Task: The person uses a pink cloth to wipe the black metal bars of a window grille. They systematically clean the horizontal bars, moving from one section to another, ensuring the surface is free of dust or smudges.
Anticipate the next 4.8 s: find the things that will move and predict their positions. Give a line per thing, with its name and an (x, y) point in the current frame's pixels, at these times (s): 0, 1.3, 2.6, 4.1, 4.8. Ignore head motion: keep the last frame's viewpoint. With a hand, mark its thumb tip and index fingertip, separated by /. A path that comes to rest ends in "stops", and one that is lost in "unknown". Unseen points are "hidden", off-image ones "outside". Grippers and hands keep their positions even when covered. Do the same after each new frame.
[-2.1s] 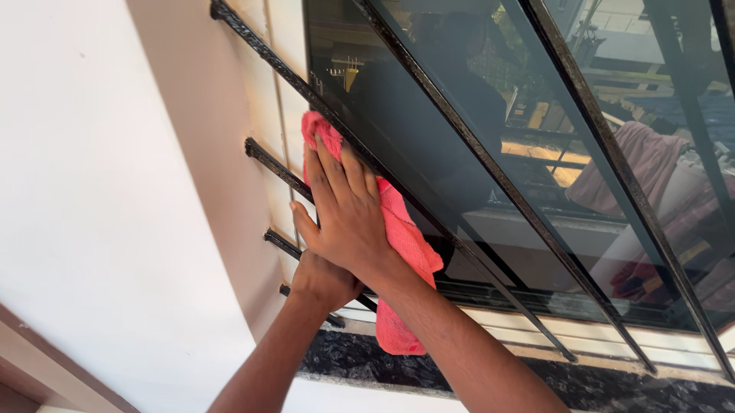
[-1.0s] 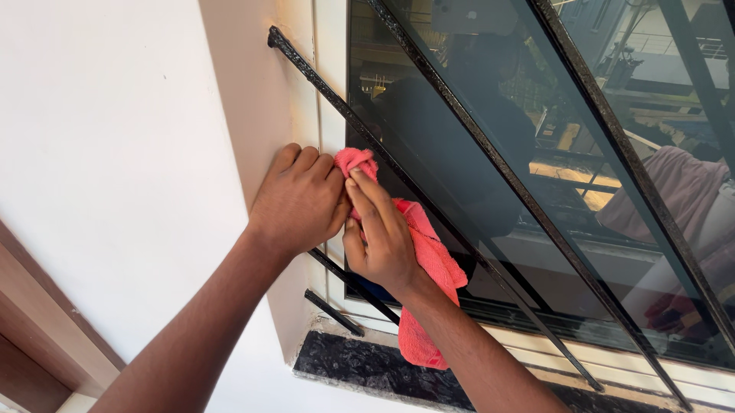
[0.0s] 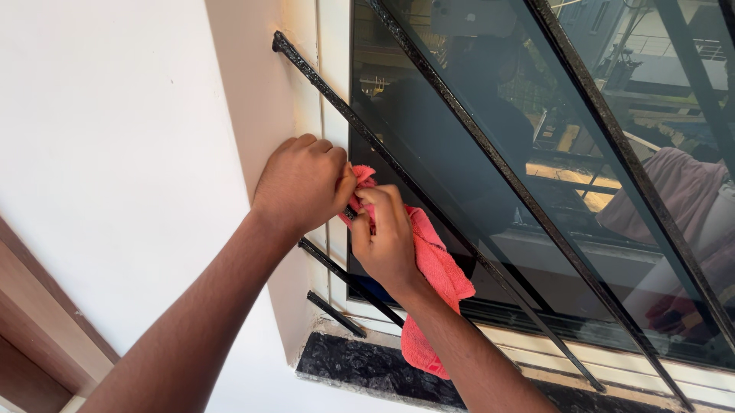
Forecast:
pink cloth: (435, 264) (416, 263) (374, 299) (382, 298) (407, 320)
left hand: (346, 166)/(332, 175) (319, 115)/(323, 110) (351, 144)/(315, 90) stops
right hand: (367, 211)/(363, 193) (337, 184)/(325, 165) (319, 189)/(310, 165) (323, 202)/(309, 188) (358, 237)/(353, 229)

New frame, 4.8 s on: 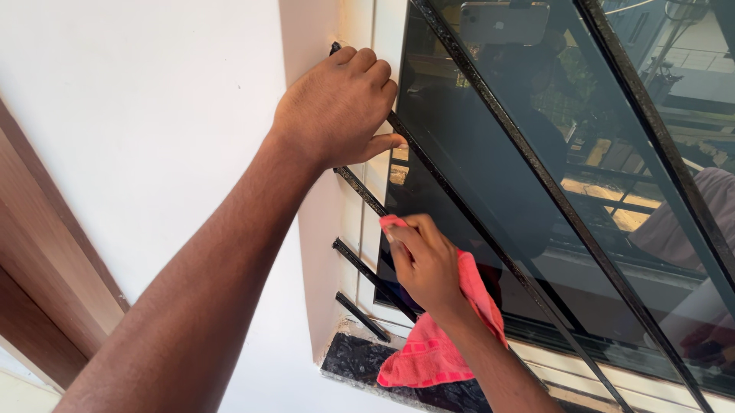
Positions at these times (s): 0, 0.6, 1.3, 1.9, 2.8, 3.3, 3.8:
pink cloth: (442, 324) (421, 295) (434, 316) (440, 316) (414, 316) stops
left hand: (398, 145)/(366, 93) (399, 145)/(375, 107) (376, 225)/(340, 191) (378, 217)/(346, 186) (370, 212)/(348, 186) (344, 175)/(349, 183) (357, 171)/(358, 172)
right hand: (396, 238)/(392, 230) (343, 258)/(332, 238) (369, 285)/(367, 261) (377, 282)/(372, 270) (396, 217)/(390, 204) (389, 225)/(376, 213) (382, 216)/(368, 204)

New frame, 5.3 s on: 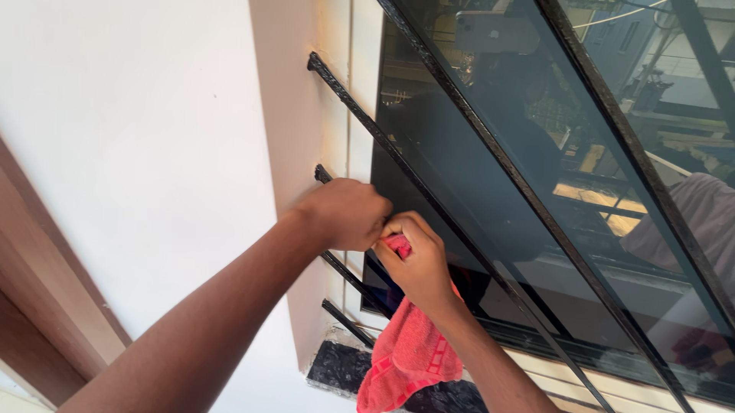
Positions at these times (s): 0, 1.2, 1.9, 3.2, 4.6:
pink cloth: (411, 337) (393, 319) (385, 321) stops
left hand: (372, 227)/(362, 228) (376, 230)/(371, 226) (365, 216)/(363, 220) (367, 200)/(374, 209) (388, 196)/(371, 203)
right hand: (374, 241)/(384, 234) (391, 253)/(392, 236) (387, 249)/(383, 225) (369, 244)/(373, 234) (363, 237)/(379, 237)

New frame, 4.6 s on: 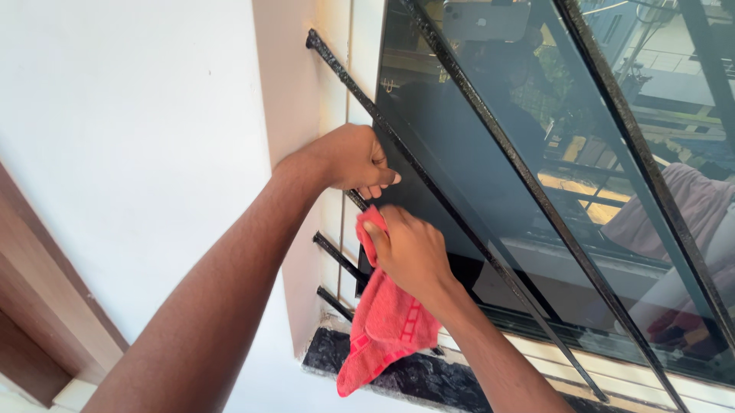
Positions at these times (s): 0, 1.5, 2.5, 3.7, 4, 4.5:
pink cloth: (388, 307) (380, 304) (398, 320) (394, 311) (409, 330) (404, 323)
right hand: (368, 223)/(383, 223) (367, 220)/(378, 219) (404, 257)/(417, 250) (402, 251)/(406, 238) (424, 275)/(433, 265) (418, 268)/(425, 258)

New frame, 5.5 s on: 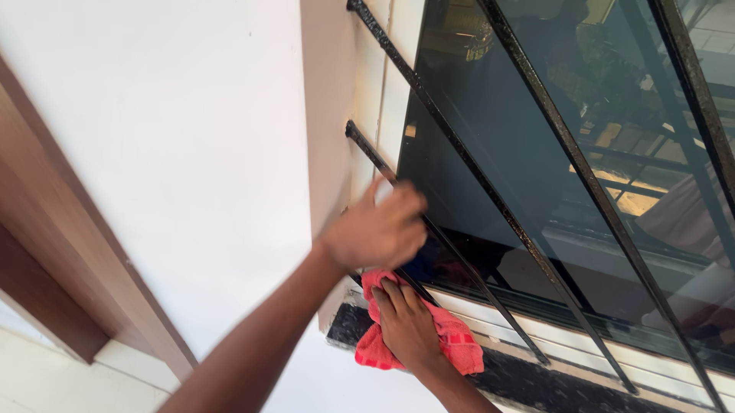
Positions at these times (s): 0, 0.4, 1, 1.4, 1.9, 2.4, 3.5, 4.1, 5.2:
pink cloth: (411, 335) (418, 338) (431, 332) (433, 328) (434, 334) (436, 331) (441, 351) (441, 354) (433, 352)
left hand: (421, 227)/(409, 222) (402, 272)/(393, 254) (388, 254)/(388, 252) (389, 250)/(390, 249) (392, 250)/(394, 250) (393, 247)/(393, 249) (401, 267)/(399, 271) (430, 301)/(408, 280) (421, 299)/(417, 281)
right hand: (383, 308)/(378, 284) (387, 304)/(383, 282) (390, 300)/(386, 283) (383, 299)/(387, 283) (396, 308)/(393, 289) (425, 302)/(435, 275) (445, 317)/(447, 289) (437, 319)/(447, 292) (429, 319)/(439, 292)

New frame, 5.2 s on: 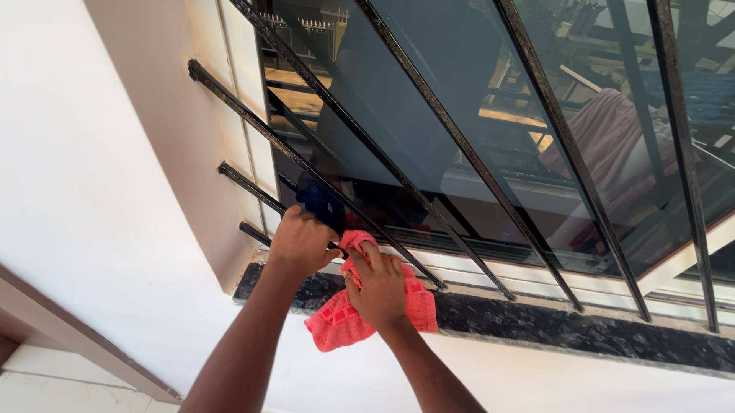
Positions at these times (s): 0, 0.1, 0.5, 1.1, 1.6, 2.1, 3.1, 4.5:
pink cloth: (356, 303) (357, 300) (360, 299) (362, 297) (362, 295) (361, 296) (363, 297) (433, 301)
right hand: (349, 274)/(355, 248) (353, 272)/(362, 245) (353, 273)/(358, 242) (354, 272)/(361, 241) (352, 269)/(358, 239) (353, 269)/(359, 241) (352, 270)/(360, 239) (427, 273)/(436, 246)

